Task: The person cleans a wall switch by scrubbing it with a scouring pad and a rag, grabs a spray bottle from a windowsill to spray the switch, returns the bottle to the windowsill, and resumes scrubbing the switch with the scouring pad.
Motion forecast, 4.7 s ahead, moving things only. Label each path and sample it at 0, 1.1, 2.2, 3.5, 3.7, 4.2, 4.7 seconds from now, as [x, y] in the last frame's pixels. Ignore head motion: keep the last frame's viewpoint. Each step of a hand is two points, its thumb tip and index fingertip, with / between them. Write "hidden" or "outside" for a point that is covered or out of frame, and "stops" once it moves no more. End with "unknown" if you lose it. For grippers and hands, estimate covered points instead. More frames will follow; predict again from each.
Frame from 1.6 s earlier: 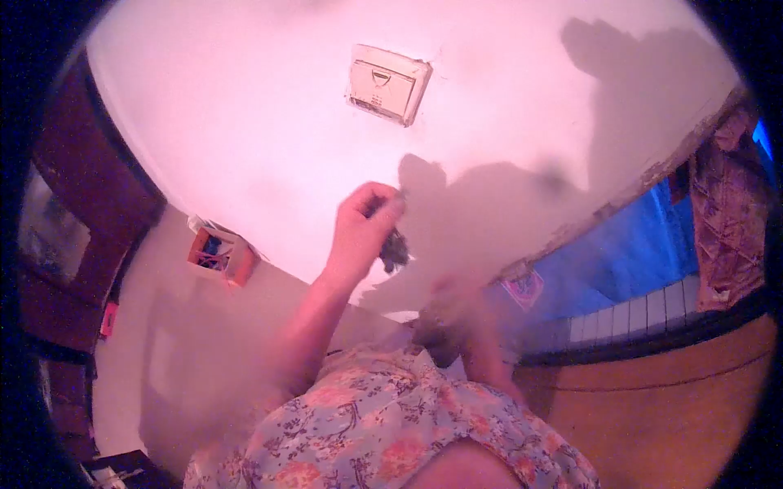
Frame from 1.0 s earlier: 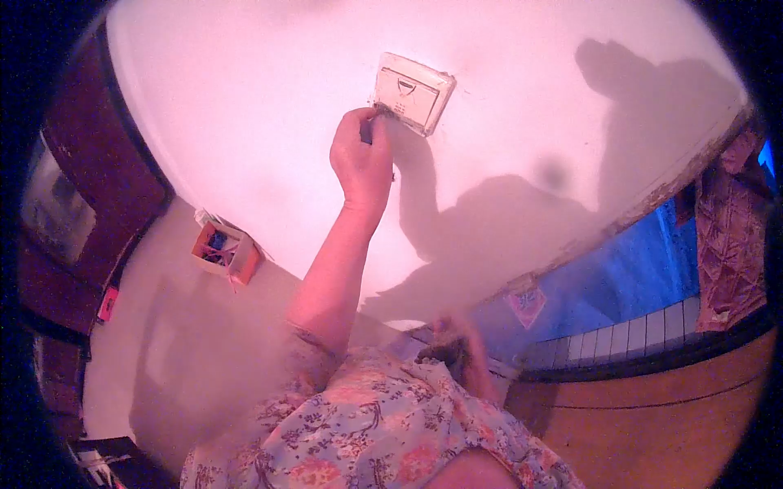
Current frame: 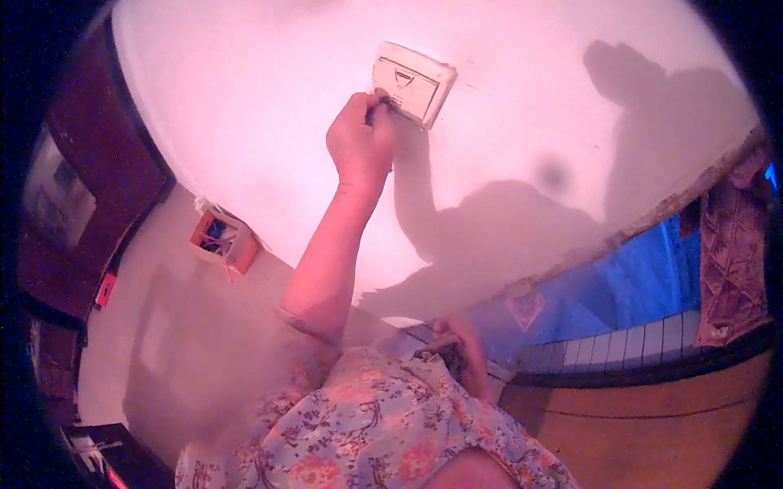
gray-brown rag: [445, 353] [458, 362] [443, 351] [497, 152] [448, 39] [465, 42] [500, 192]
left hand: [383, 109]/[383, 109] [389, 109]/[388, 108] [386, 113]/[386, 114] [446, 142]/[480, 111] [445, 146]/[469, 117] [443, 136]/[472, 103] [437, 128]/[469, 95]
right hand: [458, 322]/[448, 327] [460, 333]/[453, 336] [453, 327]/[440, 331] [509, 100]/[513, 79] [454, 64]/[452, 50] [477, 73]/[480, 57] [534, 142]/[548, 133]

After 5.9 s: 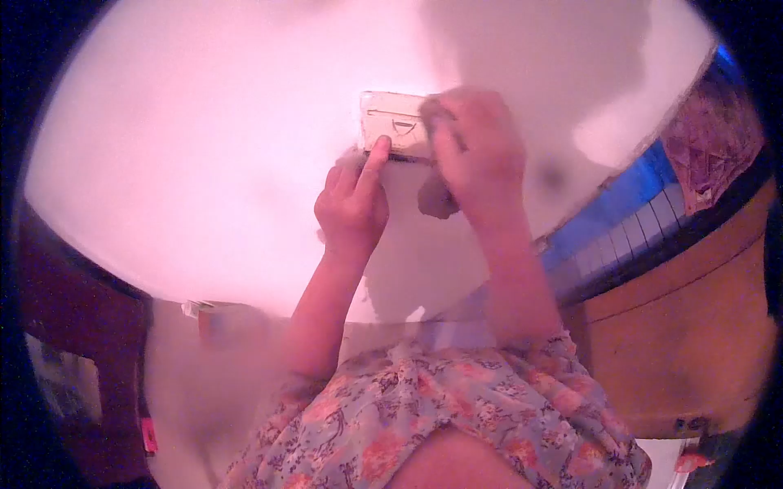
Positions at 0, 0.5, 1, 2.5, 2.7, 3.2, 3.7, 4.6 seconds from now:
steel wool scouring pad: hidden hidden hidden [355, 241] [328, 194] [348, 165] [356, 149] [366, 179]
gray-brown rag: [437, 191] [395, 146] hidden [410, 288] [420, 264] [414, 237] [423, 231] [423, 225]
left hand: [369, 171]/[385, 138] [381, 201]/[394, 166] [407, 202]/[424, 165] [338, 193]/[337, 184] [350, 177]/[342, 168] [365, 152]/[361, 144] [370, 134]/[370, 129] [377, 155]/[373, 148]
right hand: [444, 126]/[445, 111] [400, 170]/[399, 153] [439, 152]/[437, 130] [412, 247]/[418, 236] [419, 226]/[427, 206] [421, 182]/[424, 169] [424, 183]/[427, 175] [426, 180]/[431, 173]

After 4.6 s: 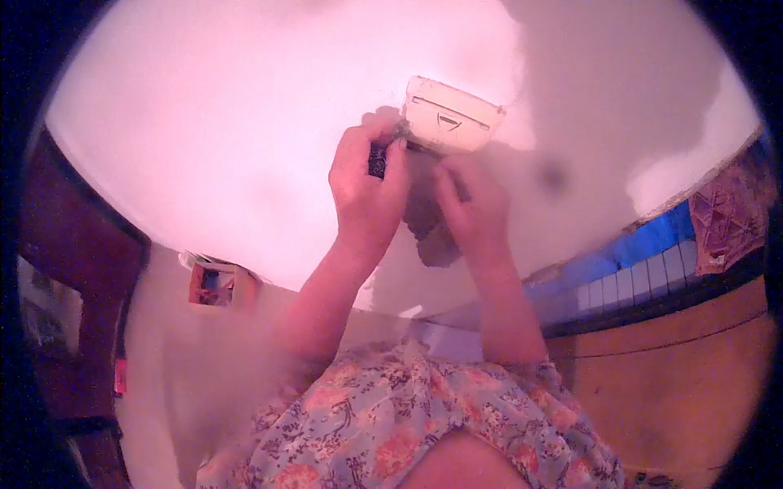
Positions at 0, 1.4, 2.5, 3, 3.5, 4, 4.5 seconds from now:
steel wool scouring pad: [378, 159] [375, 108] [378, 124] [378, 129] [374, 133] [381, 117] [376, 120]
left hand: [394, 137]/[391, 128] [397, 99]/[395, 105] [396, 111]/[393, 110] [396, 113]/[393, 107] [394, 111]/[391, 107] [399, 106]/[396, 102] [396, 105]/[394, 106]

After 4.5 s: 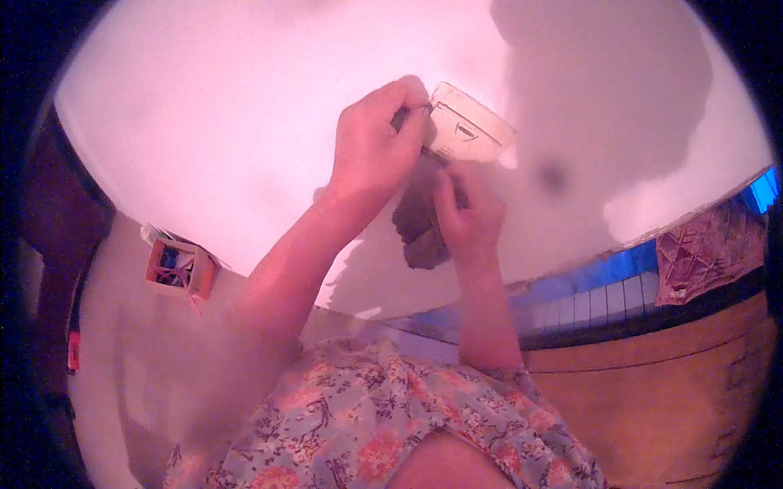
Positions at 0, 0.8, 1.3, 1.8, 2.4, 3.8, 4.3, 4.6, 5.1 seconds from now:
steel wool scouring pad: [400, 119] [384, 149] [388, 143] [383, 172] [416, 187] [382, 174] [384, 176] [367, 171] [380, 184]
gray-brown rag: [421, 220] [420, 222] [422, 222] [430, 227] [435, 273] [384, 330] [399, 319] [408, 314] [416, 319]
left hand: [424, 109]/[420, 109] [404, 137]/[402, 138] [410, 131]/[407, 134] [402, 156]/[399, 155] [416, 162]/[414, 159] [385, 149]/[382, 147] [390, 156]/[386, 150] [381, 158]/[375, 154] [384, 163]/[378, 161]
right hand: [442, 175]/[450, 173] [446, 176]/[454, 173] [447, 174]/[455, 173] [453, 168]/[460, 166] [445, 220]/[449, 213] [388, 318]/[389, 316] [404, 311]/[406, 310] [414, 306]/[416, 306] [420, 311]/[422, 310]

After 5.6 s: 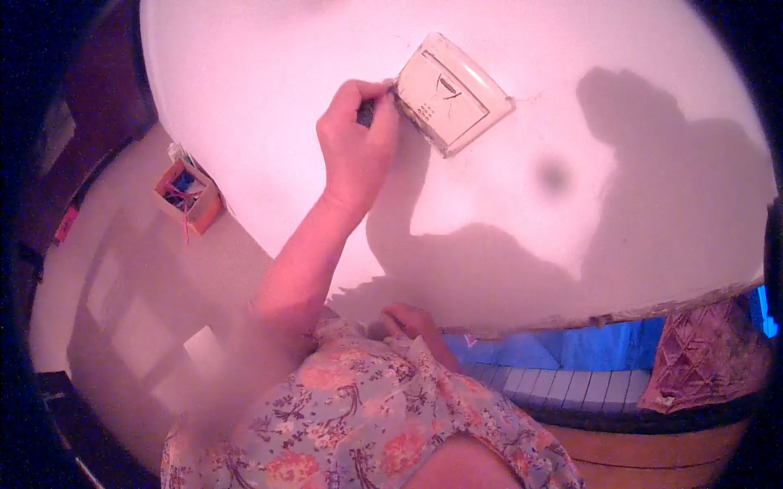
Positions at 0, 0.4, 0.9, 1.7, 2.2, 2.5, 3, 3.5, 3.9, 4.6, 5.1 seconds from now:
steel wool scouring pad: [367, 112] [371, 118] [380, 130] [403, 186] [417, 251] [435, 219] [414, 237] [384, 133] [393, 125] [366, 105] [387, 118]
gray-brown rag: [378, 330] [377, 330] [373, 330] [393, 301] [407, 310] [425, 281] [406, 288] [393, 311] [401, 314] [396, 316] [398, 324]
left hand: [391, 102]/[390, 101] [397, 108]/[394, 107] [401, 109]/[397, 110] [402, 134]/[419, 130] [421, 213]/[419, 182] [430, 247]/[440, 200] [415, 241]/[419, 225] [393, 113]/[389, 106] [411, 113]/[404, 108] [390, 94]/[384, 92] [405, 104]/[401, 104]
right hand: [388, 323]/[391, 321] [383, 322]/[388, 321] [380, 321]/[384, 321] [404, 278]/[406, 264] [447, 241]/[455, 226] [458, 222]/[460, 213] [432, 232]/[430, 228] [411, 262]/[407, 260] [416, 269]/[411, 268] [411, 273]/[406, 272] [411, 286]/[407, 283]

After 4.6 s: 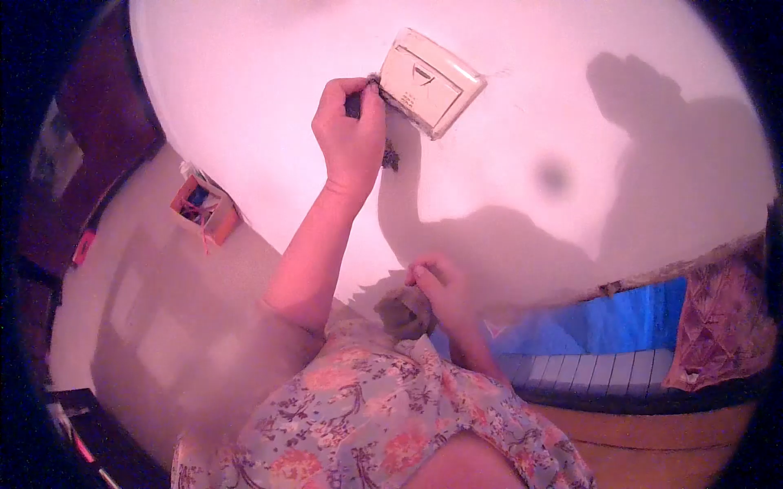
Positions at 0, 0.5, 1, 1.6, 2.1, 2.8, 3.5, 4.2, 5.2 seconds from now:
steel wool scouring pad: [358, 108] [380, 118] [383, 118] [380, 133] [359, 110] [362, 93] [398, 131] [383, 120] [391, 134]
gray-brown rag: [405, 313] [408, 322] [574, 348] [549, 322] [544, 321] [550, 316] [545, 316] [538, 315] [536, 325]
left hand: [380, 95]/[375, 94] [396, 103]/[392, 103] [404, 103]/[400, 99] [399, 118]/[394, 117] [380, 102]/[376, 105] [385, 86]/[383, 89] [416, 124]/[413, 121] [403, 118]/[400, 116] [409, 125]/[405, 122]
right hand: [417, 270]/[413, 270] [419, 283]/[415, 281] [617, 336]/[611, 329] [604, 301]/[603, 289] [599, 302]/[597, 289] [607, 296]/[603, 282] [601, 297]/[596, 284] [595, 298]/[590, 285] [591, 308]/[589, 297]

